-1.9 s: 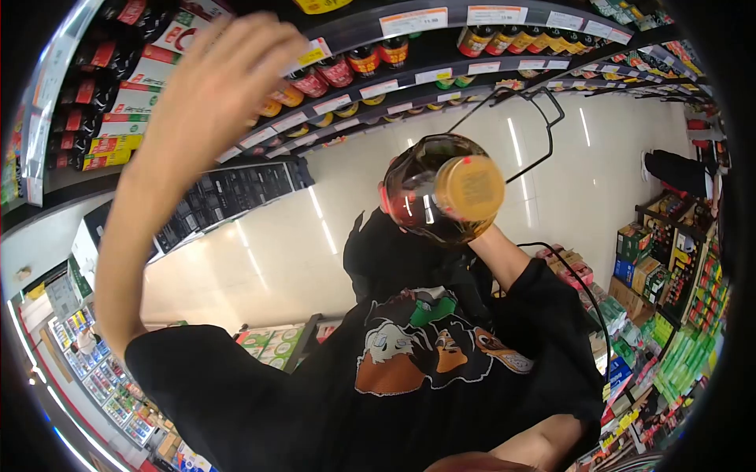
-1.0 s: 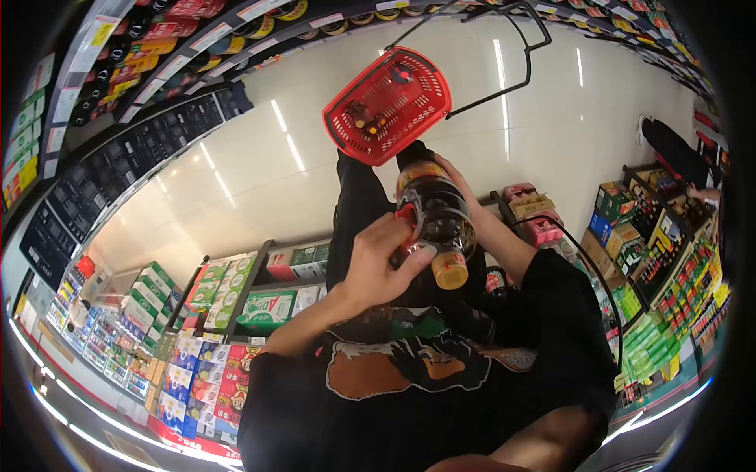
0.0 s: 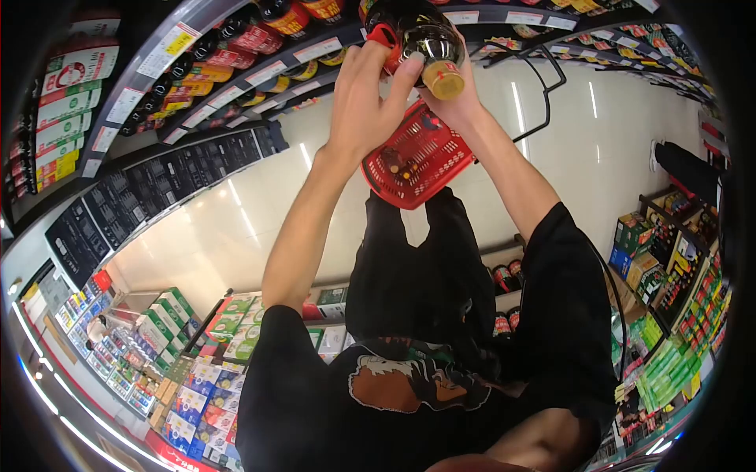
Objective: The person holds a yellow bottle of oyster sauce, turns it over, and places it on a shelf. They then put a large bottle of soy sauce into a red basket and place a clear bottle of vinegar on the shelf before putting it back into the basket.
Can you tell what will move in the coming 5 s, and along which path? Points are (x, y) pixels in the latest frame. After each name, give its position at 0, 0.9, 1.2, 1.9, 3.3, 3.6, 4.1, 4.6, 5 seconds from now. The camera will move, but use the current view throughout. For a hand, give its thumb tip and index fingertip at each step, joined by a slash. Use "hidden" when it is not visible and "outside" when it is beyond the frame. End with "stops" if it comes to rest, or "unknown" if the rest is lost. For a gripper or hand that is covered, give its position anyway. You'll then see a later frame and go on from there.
dark sauce bottle with yellow cap and red handle: (416, 38) outside outside outside outside outside outside stops
left hand: (418, 68)/(398, 64) outside outside outside outside outside (382, 47)/(382, 42) (452, 228)/(450, 226) (435, 146)/(431, 145)
right hand: (456, 26)/(406, 26) outside outside outside (436, 69)/(404, 80) (453, 73)/(418, 82) (512, 103)/(483, 103) (523, 138)/(506, 137) (493, 140)/(481, 141)

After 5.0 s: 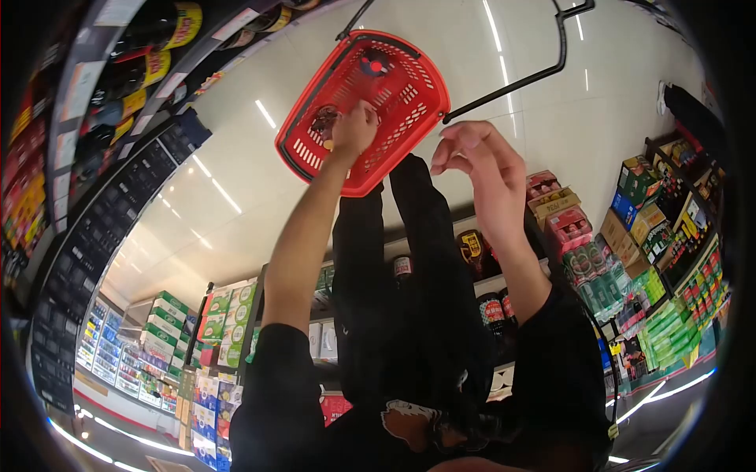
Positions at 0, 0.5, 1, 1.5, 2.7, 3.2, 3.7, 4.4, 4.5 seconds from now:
large soy sauce jug with red cap and yellow label: (374, 64) (374, 64) (374, 62) (358, 79) outside outside (96, 454) hidden hidden
left hand: (374, 111)/(370, 108) (377, 78)/(377, 61) (383, 68)/(378, 65) (358, 89)/(354, 83) outside unknown
right hand: (472, 137)/(444, 139) (446, 126)/(429, 128) (417, 149)/(410, 134) (422, 175)/(414, 164) outside unknown

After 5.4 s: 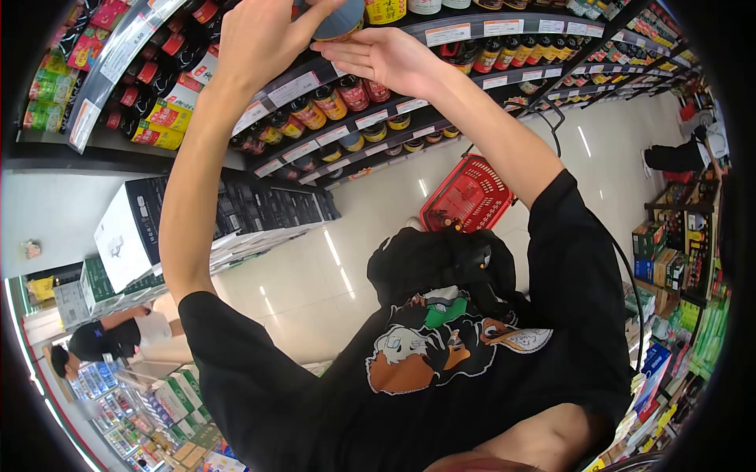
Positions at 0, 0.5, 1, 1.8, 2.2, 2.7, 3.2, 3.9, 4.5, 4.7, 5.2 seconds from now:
large soy sauce jug with red cap and yellow label: (338, 18) (337, 17) (333, 16) (332, 19) (328, 19) (333, 24) (378, 40) hidden hidden hidden hidden
left hand: outside outside outside outside outside outside (353, 37)/(341, 15) (495, 246)/(492, 246) (448, 223)/(440, 215) (447, 218)/(435, 214) (448, 221)/(439, 227)
right hand: (354, 31)/(325, 39) (351, 31)/(327, 36) (344, 19)/(325, 29) (341, 21)/(327, 32) (332, 22)/(322, 33) (329, 28)/(323, 34) (438, 113)/(415, 120) (526, 223)/(519, 222) (496, 223)/(492, 220) stops

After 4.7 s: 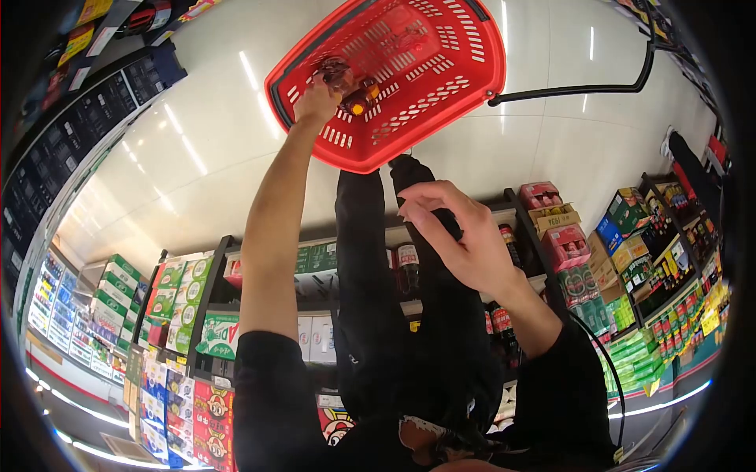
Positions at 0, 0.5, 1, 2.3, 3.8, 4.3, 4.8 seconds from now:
clear vinegar bottle with orange and white label: (337, 88) (344, 83) (331, 95) (354, 122) hidden hidden hidden
left hand: (338, 88)/(319, 74) (346, 87)/(329, 95) (329, 101)/(318, 111) (335, 159)/(319, 140) unknown
right hand: (417, 215)/(410, 195) (414, 194)/(410, 172) (417, 220)/(413, 200) (426, 196)/(418, 183) outside unknown

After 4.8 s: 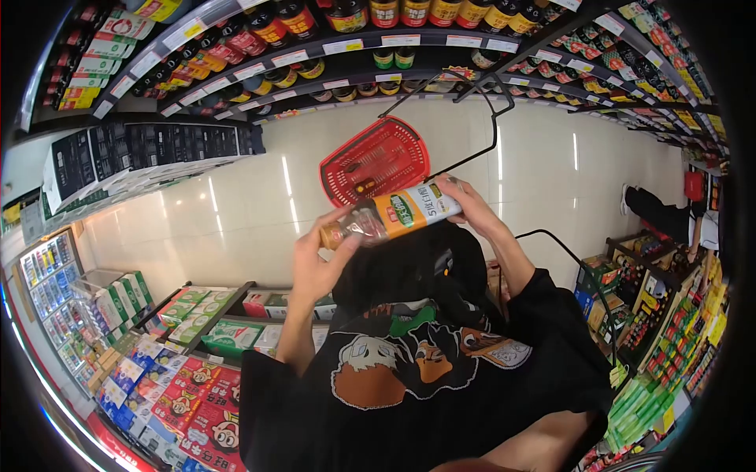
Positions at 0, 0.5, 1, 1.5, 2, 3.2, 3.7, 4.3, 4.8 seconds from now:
clear vinegar bottle with orange and white label: (395, 215) (438, 193) (394, 162) (377, 164) (370, 159) (374, 164) (374, 164) (374, 164) hidden
left hand: (355, 239)/(344, 208) (415, 224)/(407, 216) (389, 176)/(389, 189) (372, 173)/(375, 183) (371, 163)/(367, 171) (415, 173)/(418, 175) (459, 210)/(463, 206) (501, 198)/(504, 195) (603, 174)/(599, 169)
right hand: (439, 176)/(429, 188) (445, 163)/(444, 178) (422, 167)/(419, 172) (416, 170)/(413, 176) (409, 168)/(405, 171) (446, 169)/(434, 172) (496, 196)/(480, 190) (549, 192)/(535, 190) (635, 173)/(624, 170)

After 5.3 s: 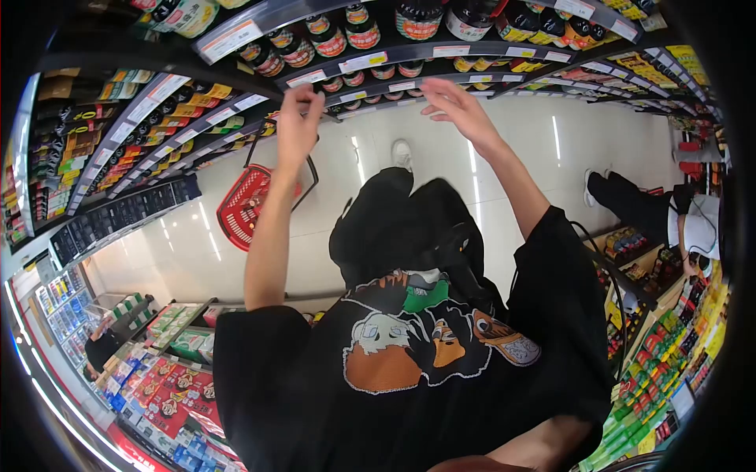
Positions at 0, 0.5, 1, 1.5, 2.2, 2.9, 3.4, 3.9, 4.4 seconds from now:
left hand: (323, 98)/(310, 86) (323, 28)/(308, 32) (321, 25)/(308, 30) (322, 25)/(309, 27) (309, 41)/(290, 44) (293, 37)/(276, 42) (291, 38)/(277, 44) (297, 42)/(281, 50) (369, 66)/(352, 50)
right hand: (431, 91)/(423, 83) (359, 31)/(366, 6) (341, 26)/(346, 12) (346, 26)/(353, 10) (364, 32)/(371, 13) (311, 40)/(323, 20) (314, 39)/(320, 24) (317, 44)/(324, 30) (454, 49)/(457, 38)

